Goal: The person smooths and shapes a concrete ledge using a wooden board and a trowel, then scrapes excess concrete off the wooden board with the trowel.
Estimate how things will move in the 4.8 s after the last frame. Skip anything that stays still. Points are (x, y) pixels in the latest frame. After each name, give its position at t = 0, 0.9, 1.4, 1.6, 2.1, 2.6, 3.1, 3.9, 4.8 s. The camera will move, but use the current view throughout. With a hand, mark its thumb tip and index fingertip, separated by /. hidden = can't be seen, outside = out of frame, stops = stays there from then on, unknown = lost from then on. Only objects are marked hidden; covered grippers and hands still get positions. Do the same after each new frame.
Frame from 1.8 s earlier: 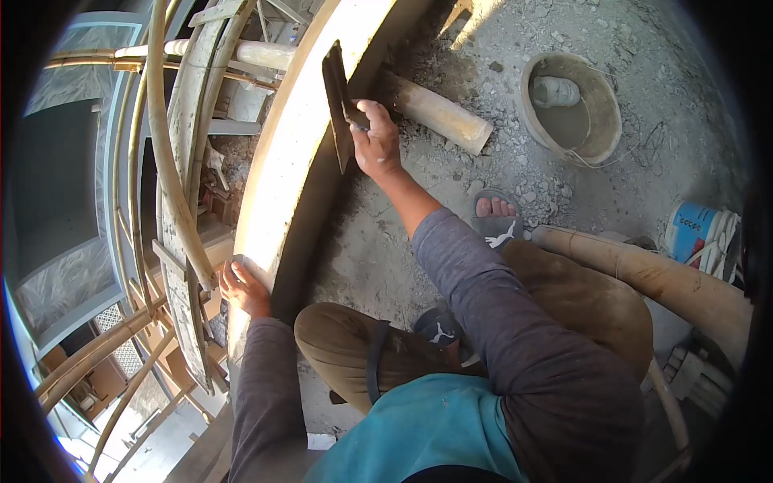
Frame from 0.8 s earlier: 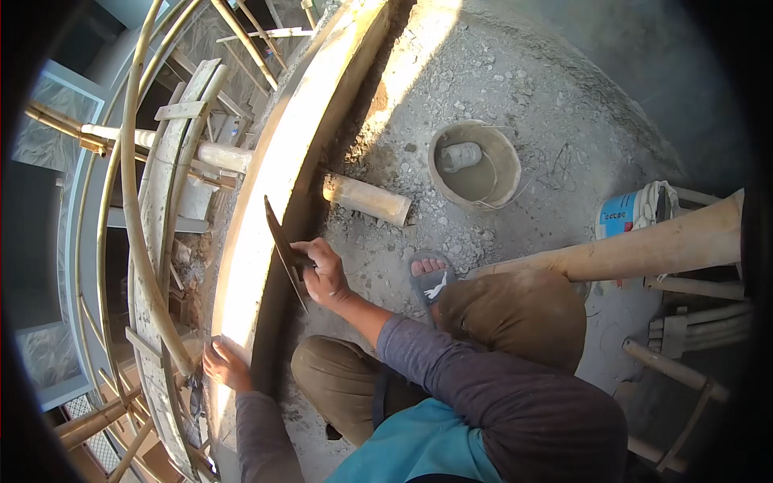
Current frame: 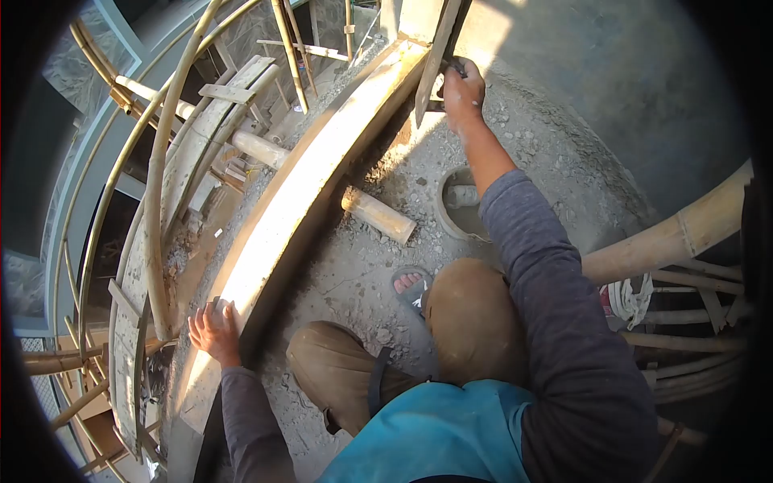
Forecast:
flat plastering trowel: (437, 63) (378, 117) (404, 106) (399, 95) (404, 104) (373, 121) (406, 86) (407, 89) (369, 121)
left hand: (225, 306)/(206, 302) (283, 239)/(254, 258) (285, 235)/(255, 254) (287, 235)/(256, 256) (281, 239)/(254, 258) stops
right hand: (446, 65)/(445, 57) (382, 126)/(384, 118) (406, 112)/(408, 106) (404, 101)/(405, 97) (406, 110)/(409, 103) (385, 128)/(381, 118) (408, 91)/(408, 86) (411, 88)/(414, 82) (379, 128)/(372, 116)

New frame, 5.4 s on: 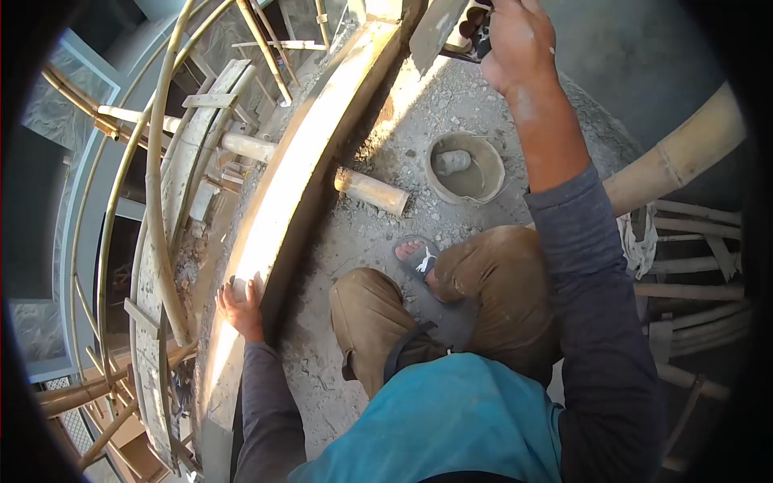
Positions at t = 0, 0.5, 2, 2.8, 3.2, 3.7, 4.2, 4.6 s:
flat plastering trowel: (442, 27) (440, 103) (452, 105) (477, 86) (472, 77) (482, 11) (331, 96) (326, 107)
left hand: (251, 281)/(226, 281) (283, 232)/(260, 230) (231, 298)/(226, 305) (228, 299)/(225, 306) (225, 304)/(223, 307) (229, 297)/(222, 306) (239, 293)/(226, 302) (260, 269)/(243, 296)
right hand: outside (462, 86)/(458, 96) (473, 94)/(448, 84) (496, 74)/(479, 64) (489, 70)/(482, 74) (516, 4)/outside (335, 107)/(333, 106) (328, 108)/(333, 107)

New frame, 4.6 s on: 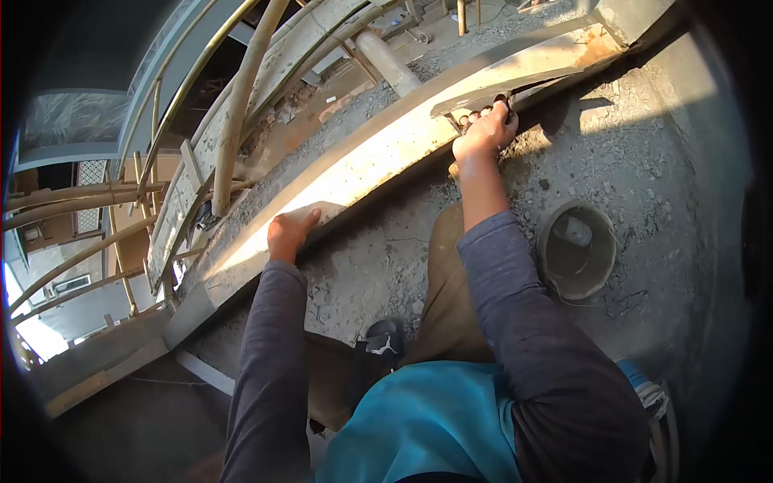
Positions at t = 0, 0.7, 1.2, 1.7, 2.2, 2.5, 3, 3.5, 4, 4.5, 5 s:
flat plastering trowel: (495, 93) (460, 67) (628, 120) (604, 134) (597, 103) (588, 92) (592, 74) (635, 71) (587, 76) (593, 97) (586, 73)
left hand: (319, 211)/(290, 220) (316, 208)/(290, 218) (318, 210)/(291, 218) (495, 81)/(462, 55) (510, 61)/(478, 47) stops
right hand: (497, 98)/(502, 97) (464, 71)/(455, 67) (644, 133)/(626, 122) (614, 143)/(603, 127) (607, 111)/(599, 106) (600, 100)/(592, 96) (606, 86)/(600, 93) (655, 74)/(644, 72) (603, 78)/(593, 81) (602, 109)/(595, 107) (600, 82)/(591, 85)

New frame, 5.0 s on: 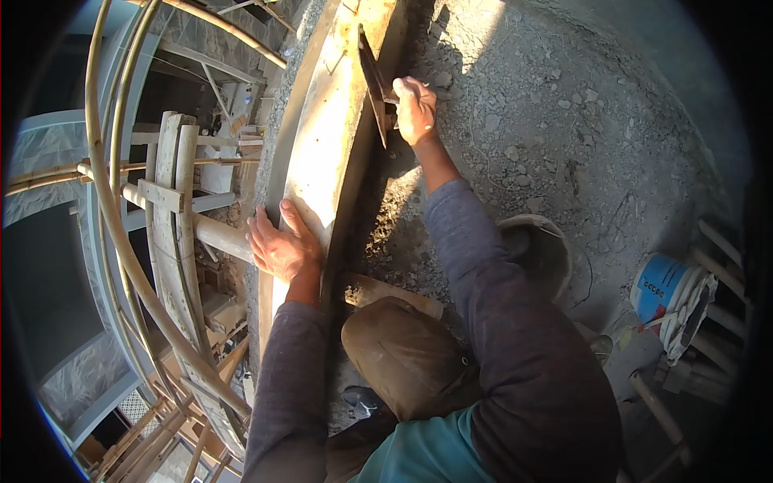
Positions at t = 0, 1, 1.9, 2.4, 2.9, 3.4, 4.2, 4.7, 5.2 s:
flat plastering trowel: (376, 87) (359, 136) (377, 145) (404, 31) (408, 62) (346, 167) (336, 212) (381, 102) (354, 242)
right hand: (399, 78)/(394, 92) (393, 115)/(389, 129) (402, 122)/(396, 134) (420, 8)/(409, 19) (436, 55)/(423, 68) (373, 155)/(371, 169) (363, 197)/(368, 212) (405, 82)/(394, 91) (357, 229)/(354, 211)

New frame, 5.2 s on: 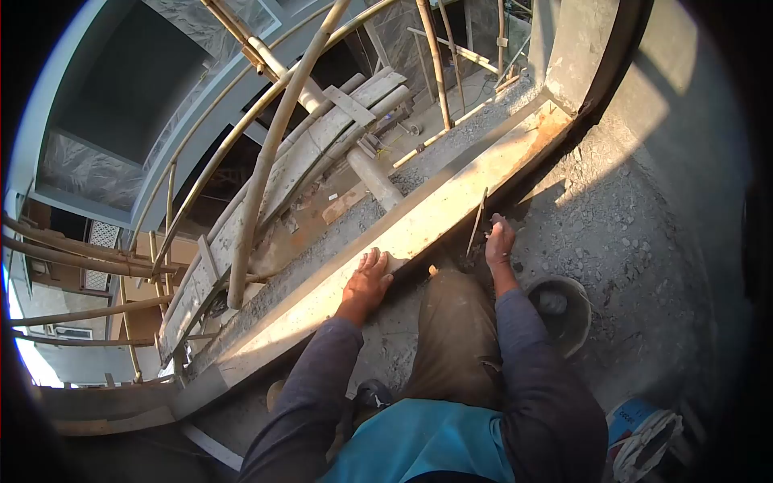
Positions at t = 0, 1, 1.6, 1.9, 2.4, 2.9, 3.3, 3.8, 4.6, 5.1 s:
flat plastering trowel: (478, 225) (509, 210) (498, 186) (489, 213) (454, 230) (470, 211) (519, 185) (500, 186) stops
left hand: (390, 274)/(382, 250) (441, 225)/(431, 199) (447, 220)/(445, 195) (437, 218)/(443, 199) (429, 221)/(434, 207) (438, 216)/(448, 194) (438, 219)/(443, 197) (442, 219)/(450, 194) stops
right hand: (491, 215)/(488, 209) (526, 212)/(515, 215) (513, 186)/(505, 186) (507, 209)/(496, 214) (474, 226)/(469, 218) (486, 208)/(476, 219) (533, 189)/(518, 194) (515, 187)/(503, 192) (516, 188)/(501, 197) (521, 188)/(505, 199)

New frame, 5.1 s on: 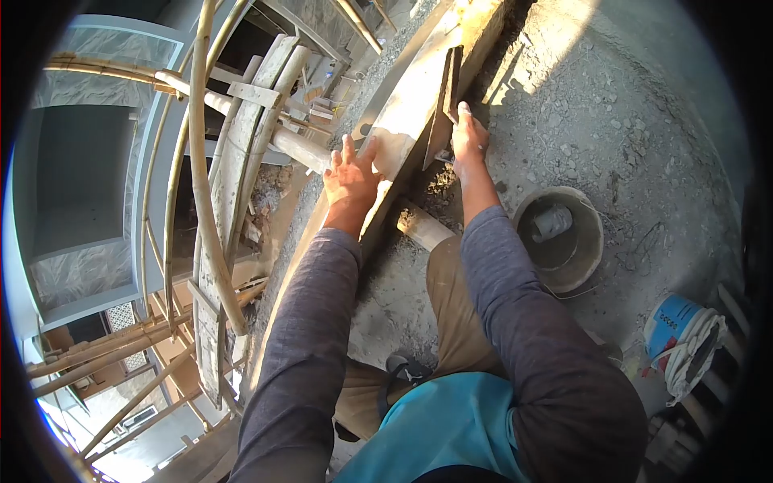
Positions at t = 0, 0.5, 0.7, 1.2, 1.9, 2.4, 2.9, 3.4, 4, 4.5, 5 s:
flat plastering trowel: (443, 106) (436, 108) (431, 123) (428, 125) (438, 112) (428, 126) (440, 113) stops
right hand: (464, 100)/(451, 119) (453, 103)/(444, 127) (451, 110)/(442, 135) (443, 114)/(441, 133) (454, 105)/(444, 120) (441, 117)/(433, 139) (459, 107)/(443, 127) (457, 109)/(443, 128) stops

